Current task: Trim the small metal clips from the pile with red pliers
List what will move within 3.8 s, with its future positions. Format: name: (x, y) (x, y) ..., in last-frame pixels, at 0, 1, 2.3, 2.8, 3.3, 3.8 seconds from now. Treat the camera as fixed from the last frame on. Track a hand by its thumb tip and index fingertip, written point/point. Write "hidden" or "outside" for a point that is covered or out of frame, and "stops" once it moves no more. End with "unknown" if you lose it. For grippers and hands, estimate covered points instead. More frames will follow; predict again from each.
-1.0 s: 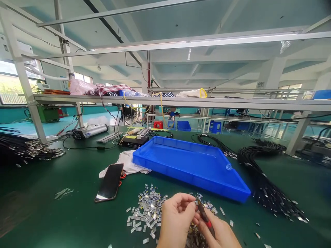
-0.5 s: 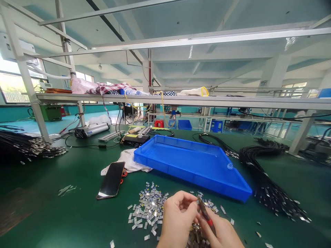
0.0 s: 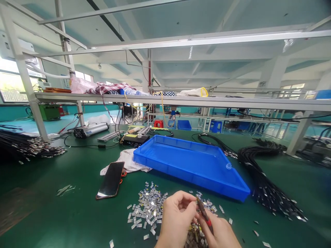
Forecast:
red-handled pliers: (204, 216) (204, 215) hidden (204, 216) (203, 214) (238, 212)
left hand: (197, 201)/(198, 202) (197, 202)/(199, 202) (197, 200)/(196, 201) (197, 202)/(196, 204) (196, 200)/(195, 201) (167, 198)/(170, 208)
right hand: (198, 213)/(196, 222) (194, 215)/(197, 238) unknown

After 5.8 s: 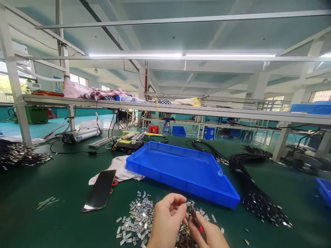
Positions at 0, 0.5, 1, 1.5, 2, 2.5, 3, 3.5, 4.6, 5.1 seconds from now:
left hand: (188, 203)/(188, 202) (188, 205)/(189, 206) (189, 206)/(190, 207) (189, 207)/(190, 207) (188, 210)/(192, 211) (188, 209)/(192, 212) (188, 209)/(192, 212) (190, 210)/(192, 211) (188, 210)/(189, 210) (189, 209)/(189, 212)
right hand: (189, 221)/(190, 229) (189, 222)/(191, 235) (189, 219)/(187, 228) (189, 221)/(187, 228) (190, 222)/(191, 233) (190, 223)/(190, 231) (190, 222)/(191, 234) (192, 221)/(189, 232) (187, 225)/outside (189, 224)/(191, 240)

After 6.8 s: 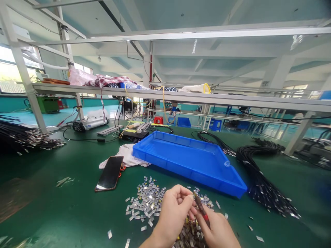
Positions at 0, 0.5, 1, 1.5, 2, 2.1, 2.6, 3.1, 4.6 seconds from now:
red-handled pliers: (202, 211) (205, 204) (224, 198) (232, 199) (231, 198) (230, 198) (230, 197) (230, 197) (202, 210)
small metal clip: hidden hidden hidden hidden hidden hidden outside (201, 206) (194, 195)
left hand: (195, 194)/(194, 197) (195, 192)/(195, 195) (190, 191)/(190, 192) (178, 217)/(182, 221) (194, 230)/(197, 231) (195, 218)/(196, 219) outside (204, 208)/(202, 204) (196, 196)/(195, 193)
right hand: (195, 207)/(194, 219) (194, 201)/(196, 218) (215, 191)/(214, 209) (225, 190)/(221, 204) (223, 190)/(219, 203) (223, 190)/(219, 203) (222, 190)/(220, 203) (221, 189)/(218, 203) (195, 208)/(195, 220)

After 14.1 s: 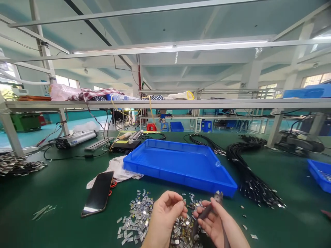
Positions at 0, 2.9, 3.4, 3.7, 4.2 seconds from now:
red-handled pliers: (212, 208) hidden (191, 215) stops
left hand: (185, 200)/(183, 201) (182, 202)/(176, 202) (185, 202)/(178, 202) (184, 205)/(178, 205) (183, 206)/(179, 207)

